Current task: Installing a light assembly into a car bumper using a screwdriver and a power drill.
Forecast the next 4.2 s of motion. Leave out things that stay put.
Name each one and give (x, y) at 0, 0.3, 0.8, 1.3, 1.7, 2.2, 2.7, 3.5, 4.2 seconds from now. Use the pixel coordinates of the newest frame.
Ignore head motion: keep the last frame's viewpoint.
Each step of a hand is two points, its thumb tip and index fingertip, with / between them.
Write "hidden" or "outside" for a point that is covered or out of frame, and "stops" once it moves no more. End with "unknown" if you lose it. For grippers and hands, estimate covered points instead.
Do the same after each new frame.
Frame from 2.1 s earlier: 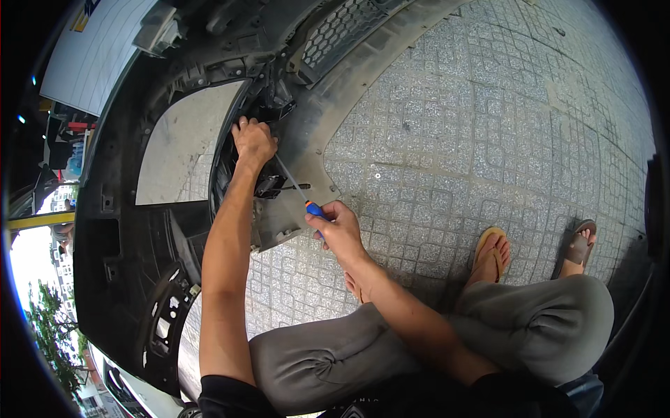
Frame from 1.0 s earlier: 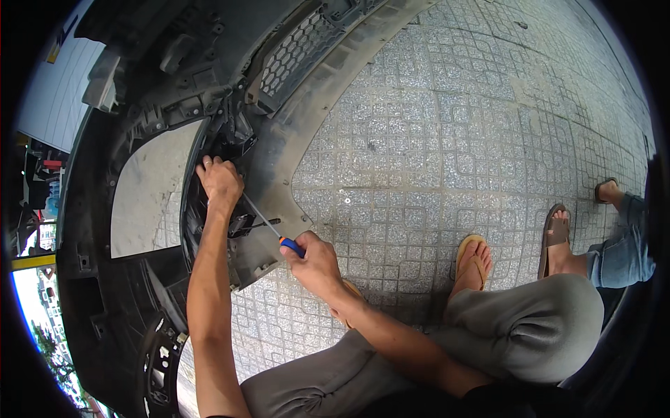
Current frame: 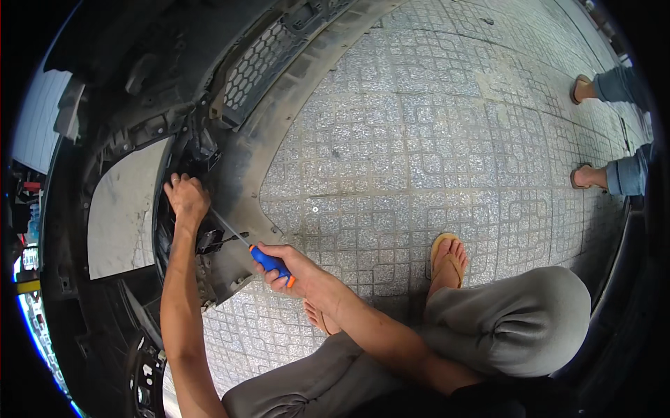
blue-handled screwdriver: (265, 260) (272, 253) (271, 261) (271, 262) (261, 253) (272, 247) (275, 249) (270, 243) (273, 252)
left hand: (207, 192)/(197, 187) (228, 178)/(223, 168) (224, 168)/(224, 165) (219, 175)/(220, 172) (204, 183)/(203, 174) (199, 175)/(204, 173) (198, 174)/(203, 171) (197, 174)/(200, 172) (213, 184)/(210, 178)
right hand: (262, 245)/(259, 254) (278, 256)/(282, 246) (283, 237)/(272, 245) (282, 239)/(273, 245) (265, 258)/(272, 247) (264, 255)/(272, 243) (263, 258)/(268, 248) (266, 260)/(270, 246) (277, 234)/(270, 243)

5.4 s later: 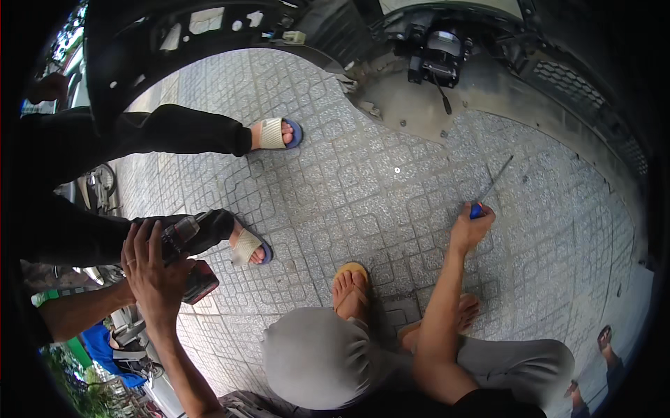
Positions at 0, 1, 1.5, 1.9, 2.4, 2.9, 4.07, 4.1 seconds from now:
blue-handled screwdriver: (477, 208) (474, 214) (474, 214) (474, 214) (474, 214) (464, 213) (364, 242) (372, 240)
grey and red cordless drill: (182, 251) (385, 217) (424, 260) (453, 292) (483, 298) (501, 294) (514, 311) (514, 311)
long metal screwdriver shaft: hidden hidden hidden hidden hidden hidden (576, 264) (579, 277)
short metal drill bit: hidden (382, 127) (417, 191) (459, 225) (485, 227) (513, 226) stops
left hand: (178, 256)/(156, 222) (410, 191)/(381, 184) (437, 198)/(437, 208) (482, 236)/(482, 243) (516, 231)/(518, 256) (465, 219)/(460, 206) (375, 247)/(375, 244) (381, 244)/(381, 238)
right hand: (469, 202)/(481, 209) (378, 250)/(402, 204) (399, 264)/(422, 251) (450, 313)/(446, 285) (456, 289)/(473, 287) (483, 282)/(489, 285) (598, 266)/(580, 254) (603, 279)/(587, 264)

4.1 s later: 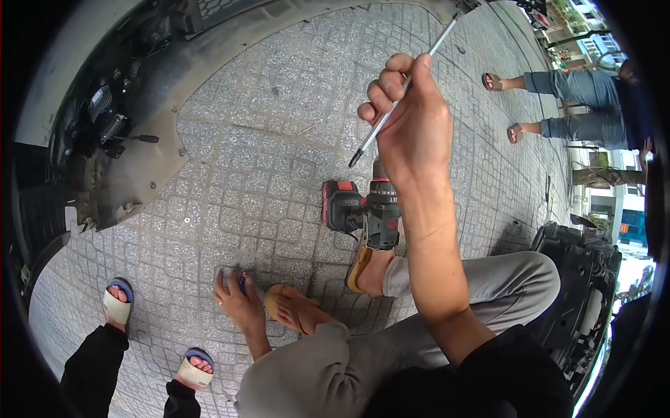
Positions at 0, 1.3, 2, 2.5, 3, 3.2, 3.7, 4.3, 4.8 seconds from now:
blue-handled screwdriver: (242, 283) (260, 276) stops
grey and red cordless drill: (375, 209) (425, 183) (373, 209) (357, 221) (343, 237) (339, 235) (327, 240) (304, 269) (231, 234)
long metal screwdriver shaft: (402, 89) (383, 102) (317, 92) (281, 95) (280, 105) (274, 106) (273, 106) (232, 149) (159, 130)
left hand: (249, 277)/(245, 272) (389, 130)/(401, 150) (334, 111)/(345, 138) (292, 116)/(313, 140) (290, 134)/(313, 157) (283, 133)/(304, 155) (280, 137)/(302, 162) (296, 197)/(298, 189) (104, 42)/(77, 42)
right hand: (430, 58)/(394, 71) (388, 117)/(368, 123) (322, 216)/(329, 205) (306, 229)/(309, 221) (313, 235)/(320, 226) (312, 233)/(321, 227) (308, 240)/(321, 223) (299, 265)/(307, 245) (227, 246)/(231, 222)

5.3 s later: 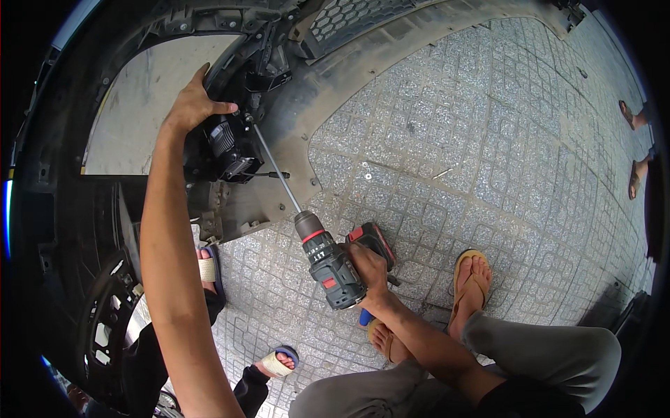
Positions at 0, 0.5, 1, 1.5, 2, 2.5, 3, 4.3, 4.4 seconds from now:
grey and red cordless drill: (332, 265) (333, 266) (334, 266) (338, 265) (341, 264) (350, 258) (380, 232) (374, 238) (374, 239)
long metal screwdriver shaft: (276, 167) (274, 167) (276, 168) (277, 169) (279, 169) (282, 163) (293, 154) stops
right hand: (331, 273)/(340, 249) (333, 272)/(340, 248) (334, 272)/(341, 249) (338, 269)/(343, 247) (340, 267)/(345, 247) (342, 266)/(346, 251) (353, 252)/(351, 244) (346, 259)/(344, 252) (345, 259)/(344, 252)

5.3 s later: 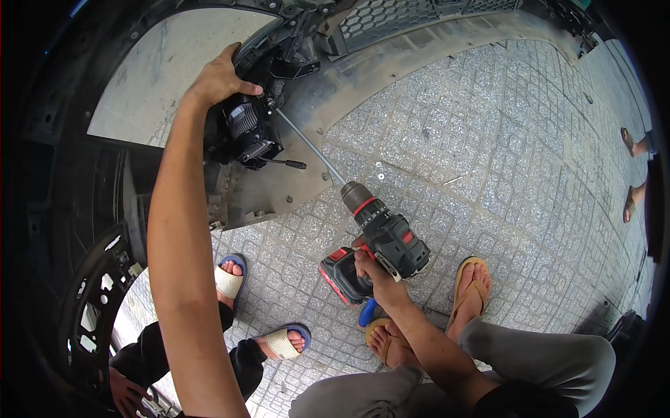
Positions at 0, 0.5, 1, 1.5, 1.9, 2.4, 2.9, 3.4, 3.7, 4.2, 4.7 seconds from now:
grey and red cordless drill: (387, 235) (386, 235) (396, 227) (393, 227) (377, 248) (376, 252) (368, 255) (369, 256) (363, 260) stops
long metal screwdriver shaft: (311, 146) (309, 147) (316, 142) (310, 142) (303, 151) (305, 152) (300, 151) (303, 153) stops
right hand: (357, 255)/(356, 248) (357, 255)/(356, 248) (369, 249)/(363, 240) (365, 253)/(360, 241) (357, 263)/(356, 254) (358, 264)/(357, 254) (352, 266)/(352, 254) (355, 263)/(355, 252) (354, 264)/(358, 246) (360, 261)/(365, 235) (364, 260)/(368, 235)

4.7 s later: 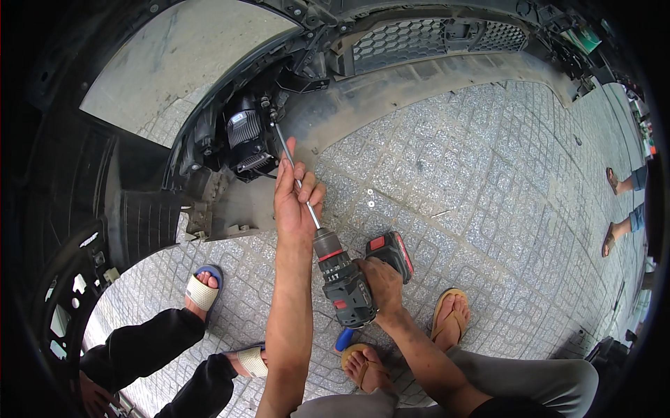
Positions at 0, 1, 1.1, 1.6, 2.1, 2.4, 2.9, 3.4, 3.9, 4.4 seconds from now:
grey and red cordless drill: (347, 284) (346, 284) (350, 284) (344, 286) (349, 280) (352, 275) (328, 288) stops
left hand: (285, 162)/(291, 140) (282, 159)/(292, 138) (282, 159)/(292, 139) (280, 158)/(293, 135) (281, 189)/(288, 179) (250, 77)/(232, 64) (266, 90)/(238, 62) (261, 96)/(242, 61) stops
right hand: (350, 286)/(356, 262) (354, 287)/(358, 263) (359, 285)/(361, 259) (361, 291)/(358, 258) (338, 293)/(343, 274) (330, 287)/(332, 278) (310, 295)/(313, 286) (309, 291)/(312, 283) (309, 292)/(311, 282) (313, 291)/(315, 278)

